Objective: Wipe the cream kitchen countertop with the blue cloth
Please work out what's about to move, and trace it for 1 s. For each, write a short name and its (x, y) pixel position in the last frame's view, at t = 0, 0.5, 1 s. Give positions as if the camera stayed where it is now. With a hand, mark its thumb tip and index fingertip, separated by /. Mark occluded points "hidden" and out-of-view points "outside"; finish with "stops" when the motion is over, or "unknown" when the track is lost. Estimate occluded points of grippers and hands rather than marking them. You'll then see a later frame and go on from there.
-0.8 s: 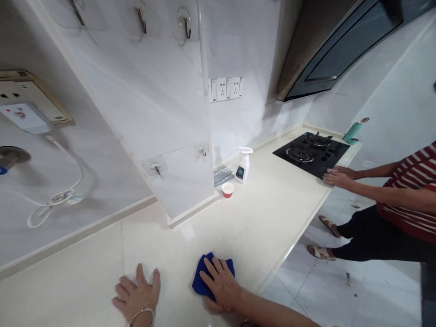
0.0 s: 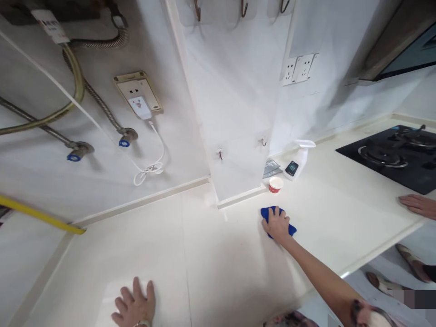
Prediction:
blue cloth: (277, 222) (221, 223) (230, 249)
right hand: (266, 219)/(271, 211) (208, 227)/(214, 213) (231, 269)/(217, 252)

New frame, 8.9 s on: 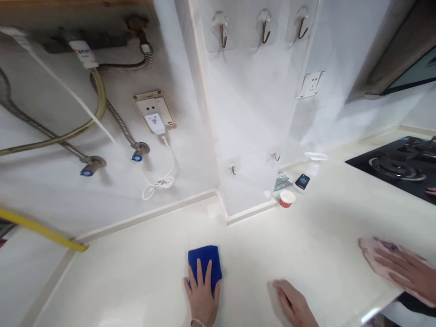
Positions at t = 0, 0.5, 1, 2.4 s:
blue cloth: (205, 266) (209, 204) (210, 200) (221, 211)
left hand: (214, 276)/(208, 259) (214, 208)/(213, 204) (216, 203)/(214, 199) (219, 207)/(220, 207)

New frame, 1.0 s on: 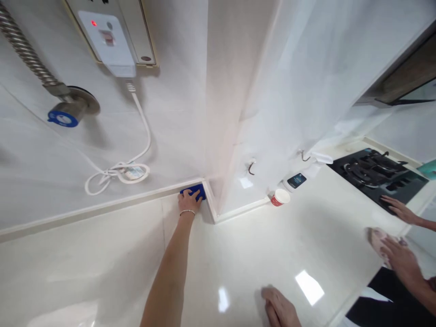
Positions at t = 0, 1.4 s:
blue cloth: (193, 193) (208, 210)
left hand: (201, 197)/(199, 192) (207, 204)/(207, 204)

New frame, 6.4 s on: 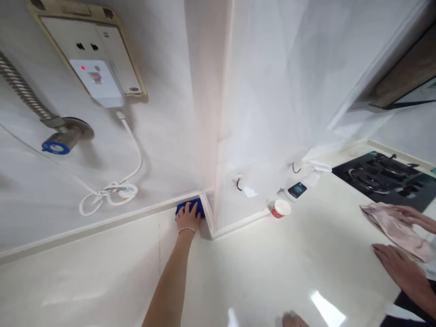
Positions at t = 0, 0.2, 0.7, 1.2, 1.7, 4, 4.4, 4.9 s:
blue cloth: (190, 209) (192, 209) (223, 305) outside outside (267, 238) (210, 267) outside
left hand: (199, 212)/(197, 202) (199, 213)/(198, 205) (225, 316)/(228, 290) outside (198, 310)/(192, 284) unknown

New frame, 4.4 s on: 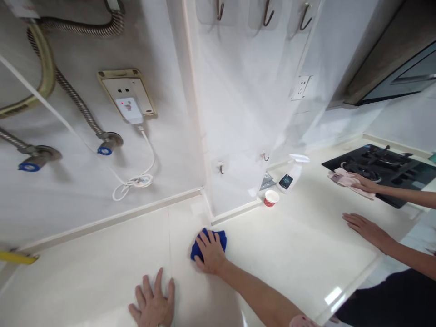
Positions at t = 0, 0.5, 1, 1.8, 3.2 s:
blue cloth: (208, 245) (243, 287) (255, 269) (210, 226) (233, 222)
right hand: (194, 259)/(197, 239) (236, 314)/(227, 278) (253, 265)/(247, 250) (210, 229)/(204, 220) (231, 218)/(235, 209)

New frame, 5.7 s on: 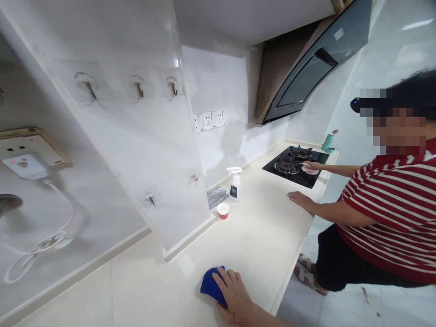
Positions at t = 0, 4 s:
blue cloth: (215, 285) (237, 235)
right hand: (217, 309)/(214, 273) (236, 248)/(236, 236)

